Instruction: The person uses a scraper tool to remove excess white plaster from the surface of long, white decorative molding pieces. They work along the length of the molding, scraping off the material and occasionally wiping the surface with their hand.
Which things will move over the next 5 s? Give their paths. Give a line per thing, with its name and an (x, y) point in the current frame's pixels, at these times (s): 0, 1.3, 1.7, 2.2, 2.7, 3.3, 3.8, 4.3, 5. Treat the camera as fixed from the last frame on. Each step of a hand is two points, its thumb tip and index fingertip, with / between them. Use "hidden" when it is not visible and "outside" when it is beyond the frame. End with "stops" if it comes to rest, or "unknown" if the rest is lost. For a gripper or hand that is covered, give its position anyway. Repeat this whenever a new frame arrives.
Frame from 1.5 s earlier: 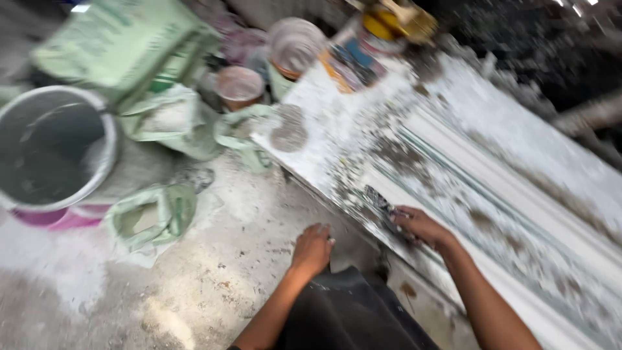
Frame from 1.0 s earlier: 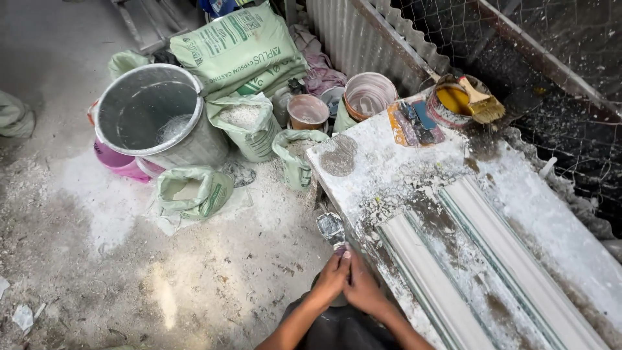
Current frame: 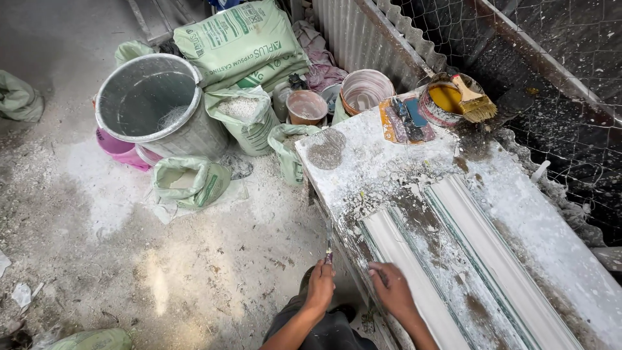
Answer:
metal scraper with dark handle: (328, 248) (367, 252) (322, 186) (309, 159) (308, 142) (309, 128) (359, 202) (370, 223) (378, 235)
left hand: (330, 263)/(331, 265) (379, 271)/(361, 252) (331, 205)/(316, 189) (309, 171)/(305, 164) (313, 150)/(316, 152) (306, 149)/(305, 131) (337, 195)/(356, 195) (358, 213)/(366, 220) (370, 224)/(374, 230)
right hand: (371, 272)/(368, 267) (383, 271)/(403, 247) (382, 268)/(402, 246) (382, 269)/(401, 247) (381, 279)/(397, 271) outside (392, 342)/outside (398, 328)/outside (396, 327)/outside

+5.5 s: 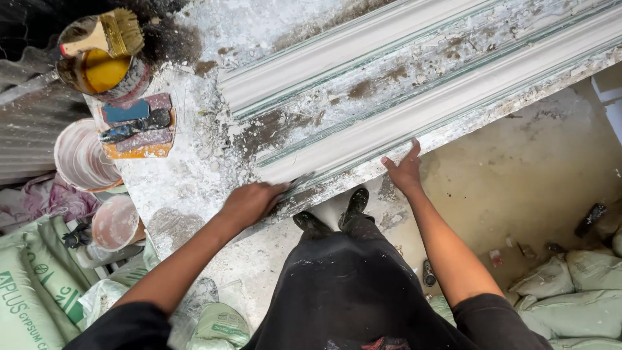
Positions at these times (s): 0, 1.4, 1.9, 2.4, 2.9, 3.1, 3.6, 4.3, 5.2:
metal scraper with dark handle: (294, 183) (329, 173) (329, 166) (310, 190) (323, 185) (325, 189) (339, 178) (359, 168) (339, 168)
left hand: (281, 195)/(287, 185) (314, 178)/(320, 177) (316, 168)/(325, 167) (276, 213)/(297, 189) (294, 205)/(314, 184) (297, 209)/(316, 188) (305, 200)/(329, 179) (332, 186)/(350, 168) (325, 180)/(330, 168)

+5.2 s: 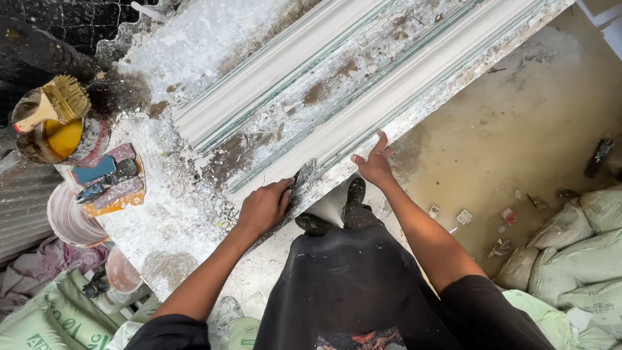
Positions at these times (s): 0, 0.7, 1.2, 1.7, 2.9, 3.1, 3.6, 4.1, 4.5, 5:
metal scraper with dark handle: (300, 178) (333, 147) (365, 129) (350, 159) (367, 124) (412, 92) (450, 65) (504, 29) (454, 73) (468, 65)
left hand: (288, 194)/(292, 180) (321, 162)/(325, 152) (350, 141)/(356, 130) (319, 184)/(341, 158) (358, 137)/(353, 129) (408, 100)/(399, 100) (445, 70)/(435, 73) (490, 38)/(484, 41) (437, 80)/(438, 73) (442, 90)/(456, 65)
right hand: (353, 155)/(385, 130) (347, 155)/(379, 130) (424, 141)/(426, 122) (432, 113)/(428, 109) (457, 131)/(453, 128) (468, 105)/(463, 100) (540, 59)/(533, 52) (548, 55)/(545, 47) (501, 60)/(511, 34) (500, 55)/(499, 46)

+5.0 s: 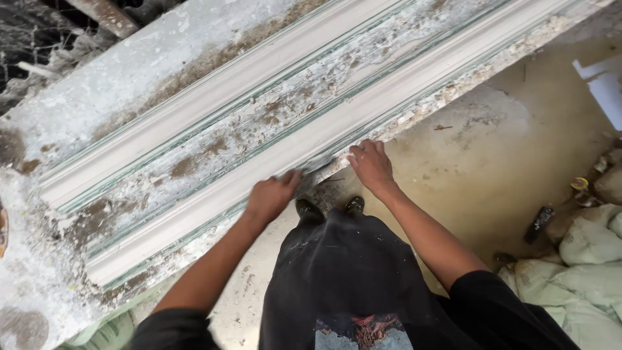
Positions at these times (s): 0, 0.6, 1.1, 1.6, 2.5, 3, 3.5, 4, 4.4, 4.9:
metal scraper with dark handle: (311, 168) (324, 161) (474, 77) (384, 121) (368, 123) (444, 84) (554, 14) (428, 102) (522, 50) (464, 95)
left hand: (283, 189)/(299, 168) (298, 184)/(312, 162) (458, 96)/(457, 92) (374, 134)/(367, 131) (360, 130)/(352, 133) (433, 94)/(426, 92) (537, 20)/(529, 27) (410, 121)/(423, 104) (494, 71)/(513, 51) (441, 123)/(463, 100)
right hand: (350, 159)/(351, 149) (415, 184)/(417, 180) (432, 141)/(429, 148) (493, 96)/(493, 85) (498, 106)/(506, 94) (499, 98)/(506, 89) (554, 59)/(565, 43) (553, 36)/(568, 12) (546, 36)/(561, 18) (552, 35)/(563, 15)

